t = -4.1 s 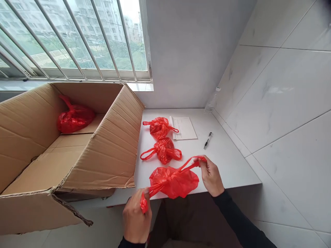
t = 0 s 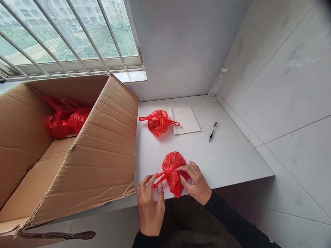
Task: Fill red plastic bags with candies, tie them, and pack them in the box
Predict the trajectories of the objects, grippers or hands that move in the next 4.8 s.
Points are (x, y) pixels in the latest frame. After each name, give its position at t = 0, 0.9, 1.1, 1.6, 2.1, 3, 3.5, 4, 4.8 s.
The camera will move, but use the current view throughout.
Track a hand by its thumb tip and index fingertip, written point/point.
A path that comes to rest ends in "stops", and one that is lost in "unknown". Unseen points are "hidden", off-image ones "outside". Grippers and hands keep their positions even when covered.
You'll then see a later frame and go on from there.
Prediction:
red plastic bag with wrapped candies: (174, 172) (176, 176) (177, 177) (176, 176) (175, 176) (179, 177) (181, 175) (182, 174) (175, 179)
left hand: (161, 185)/(160, 174) (168, 188)/(171, 184) (168, 188)/(172, 185) (166, 185)/(164, 173) (161, 183)/(160, 176) (177, 185)/(171, 169) (161, 179)/(163, 173) (157, 176)/(160, 171) (141, 179)/(157, 181)
right hand: (182, 177)/(177, 172) (182, 176)/(175, 167) (180, 174)/(177, 175) (190, 166)/(188, 166) (191, 165)/(189, 166) (190, 168)/(186, 162) (198, 161)/(197, 160) (202, 159)/(201, 167) (198, 162)/(192, 165)

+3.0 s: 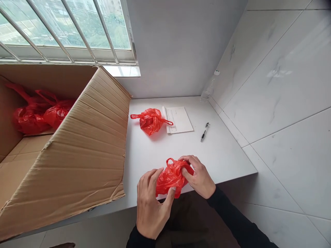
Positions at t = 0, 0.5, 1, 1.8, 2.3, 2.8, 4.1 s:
red plastic bag with wrapped candies: (172, 178) (175, 175) (176, 174) (167, 178) (168, 179) (173, 182) (177, 199)
left hand: (170, 185)/(164, 169) (153, 180)/(155, 174) (149, 177)/(152, 171) (132, 181)/(149, 182) (144, 185)/(144, 172) unknown
right hand: (183, 167)/(179, 161) (192, 161)/(190, 159) (195, 159)/(194, 166) (192, 161)/(186, 165) (193, 159)/(186, 164) (195, 160)/(183, 160) (202, 178)/(198, 174)

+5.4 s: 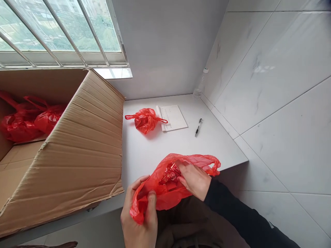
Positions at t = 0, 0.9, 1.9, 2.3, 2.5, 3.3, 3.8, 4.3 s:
red plastic bag with wrapped candies: (167, 183) (163, 183) (164, 183) (169, 184) (169, 183) (179, 192) (175, 179) (172, 169)
right hand: (182, 175)/(176, 168) (175, 171)/(176, 177) (193, 179)/(180, 165) (208, 172)/(201, 159) (217, 159)/(212, 162) (179, 191)/(181, 190) (204, 141)/(198, 159) (190, 144)/(181, 152)

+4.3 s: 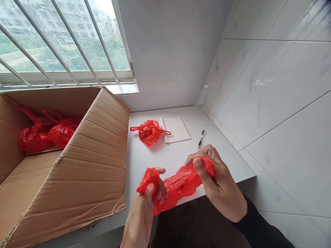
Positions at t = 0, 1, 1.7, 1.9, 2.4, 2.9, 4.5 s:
red plastic bag with wrapped candies: (178, 186) (183, 199) (177, 193) (171, 191) (173, 193) (176, 204) (175, 210)
left hand: (150, 180)/(163, 177) (181, 193)/(182, 207) (148, 174)/(160, 176) (138, 179)/(148, 182) (152, 187)/(159, 182) (175, 193)/(178, 186) (172, 186)/(181, 183)
right hand: (195, 161)/(186, 168) (184, 176)/(183, 185) (194, 168)/(185, 174) (198, 164)/(190, 173) (178, 186)/(177, 171) (177, 185)/(181, 194) (181, 194)/(176, 202)

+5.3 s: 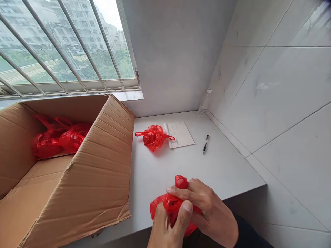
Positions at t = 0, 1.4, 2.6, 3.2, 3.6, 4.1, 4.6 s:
red plastic bag with wrapped candies: (173, 209) (179, 208) (179, 204) (177, 200) (174, 205) stops
right hand: (181, 205)/(167, 190) (186, 200)/(182, 198) (184, 196)/(172, 186) (190, 181)/(185, 180) (207, 176)/(202, 176) (211, 176)/(203, 174) (210, 176)/(202, 174)

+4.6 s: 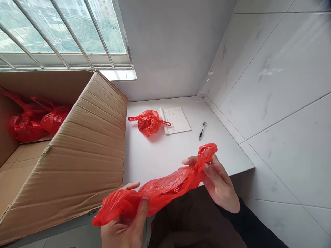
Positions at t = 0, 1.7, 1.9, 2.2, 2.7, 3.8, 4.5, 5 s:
red plastic bag with wrapped candies: (167, 189) (169, 180) (170, 181) (174, 182) (166, 179) (175, 181) (175, 189) (175, 182)
right hand: (205, 161)/(197, 159) (204, 149)/(199, 151) (204, 147)/(197, 157) (196, 152)/(188, 160) (174, 168)/(176, 178) (183, 189)/(172, 169) (174, 171)/(168, 175) (182, 157)/(181, 163)

